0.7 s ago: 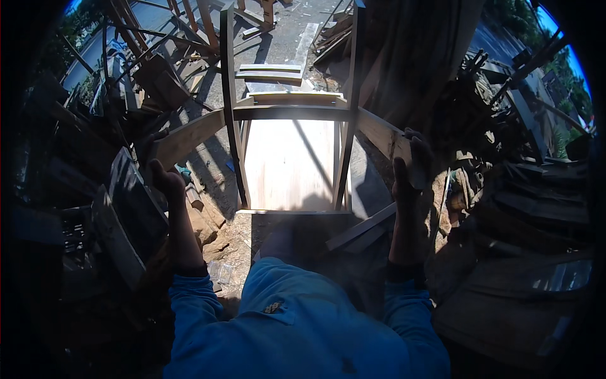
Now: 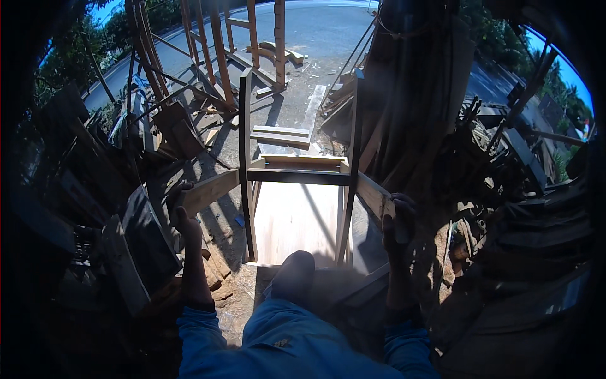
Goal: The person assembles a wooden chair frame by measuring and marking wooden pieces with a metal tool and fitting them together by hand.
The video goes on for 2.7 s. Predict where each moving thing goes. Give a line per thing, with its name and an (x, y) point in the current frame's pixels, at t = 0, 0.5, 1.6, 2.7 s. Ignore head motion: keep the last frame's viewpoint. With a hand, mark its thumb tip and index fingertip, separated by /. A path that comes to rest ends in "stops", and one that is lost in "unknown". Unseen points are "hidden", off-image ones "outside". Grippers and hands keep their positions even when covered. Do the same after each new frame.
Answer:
left hand: (179, 204)/(188, 196) (180, 155)/(189, 148) (218, 209)/(201, 194) (249, 267)/(245, 263)
right hand: (388, 214)/(397, 201) (397, 169)/(402, 156) (344, 242)/(348, 240) (346, 264)/(353, 251)

